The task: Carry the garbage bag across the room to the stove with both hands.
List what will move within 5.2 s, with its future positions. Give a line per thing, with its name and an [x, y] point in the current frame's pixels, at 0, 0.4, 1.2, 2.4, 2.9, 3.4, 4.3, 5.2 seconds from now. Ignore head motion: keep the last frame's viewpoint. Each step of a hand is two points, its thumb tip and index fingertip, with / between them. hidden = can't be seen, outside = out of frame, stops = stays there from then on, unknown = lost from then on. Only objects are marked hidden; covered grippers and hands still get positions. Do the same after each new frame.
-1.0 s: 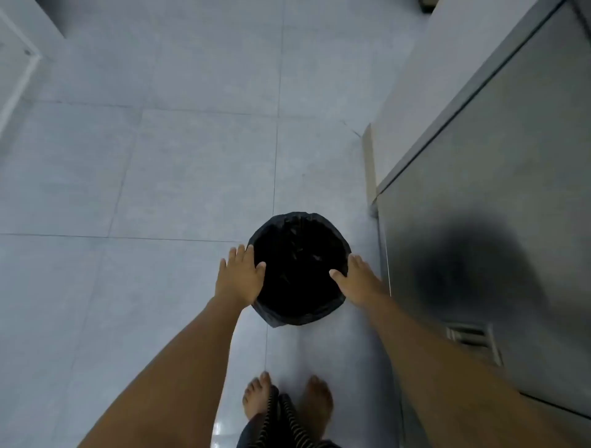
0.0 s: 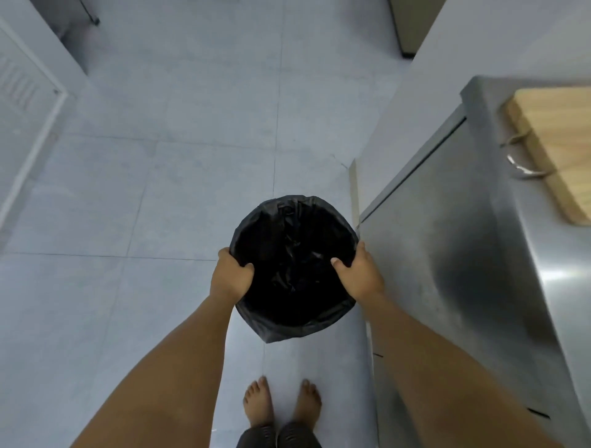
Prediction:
black garbage bag: [294, 267] [287, 222] [319, 36] outside outside outside outside outside
left hand: [249, 266]/[233, 254] [231, 206]/[203, 193] outside/[246, 1] outside outside outside outside outside
right hand: [333, 256]/[359, 241] [339, 198]/[370, 188] [366, 6]/[391, 12] outside outside outside outside outside

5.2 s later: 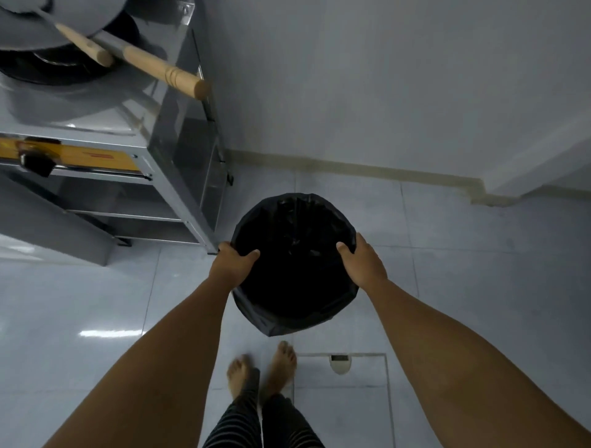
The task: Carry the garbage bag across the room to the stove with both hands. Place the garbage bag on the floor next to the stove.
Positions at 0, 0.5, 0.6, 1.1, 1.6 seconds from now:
black garbage bag: [295, 263] [280, 234] [278, 233] [276, 230] [277, 210]
left hand: [260, 248]/[233, 246] [255, 228]/[244, 229] [254, 228]/[241, 229] [253, 223]/[237, 216] [253, 203]/[239, 195]
right hand: [337, 239]/[350, 235] [306, 219]/[315, 215] [304, 220]/[314, 215] [299, 228]/[313, 217] [299, 207]/[314, 199]

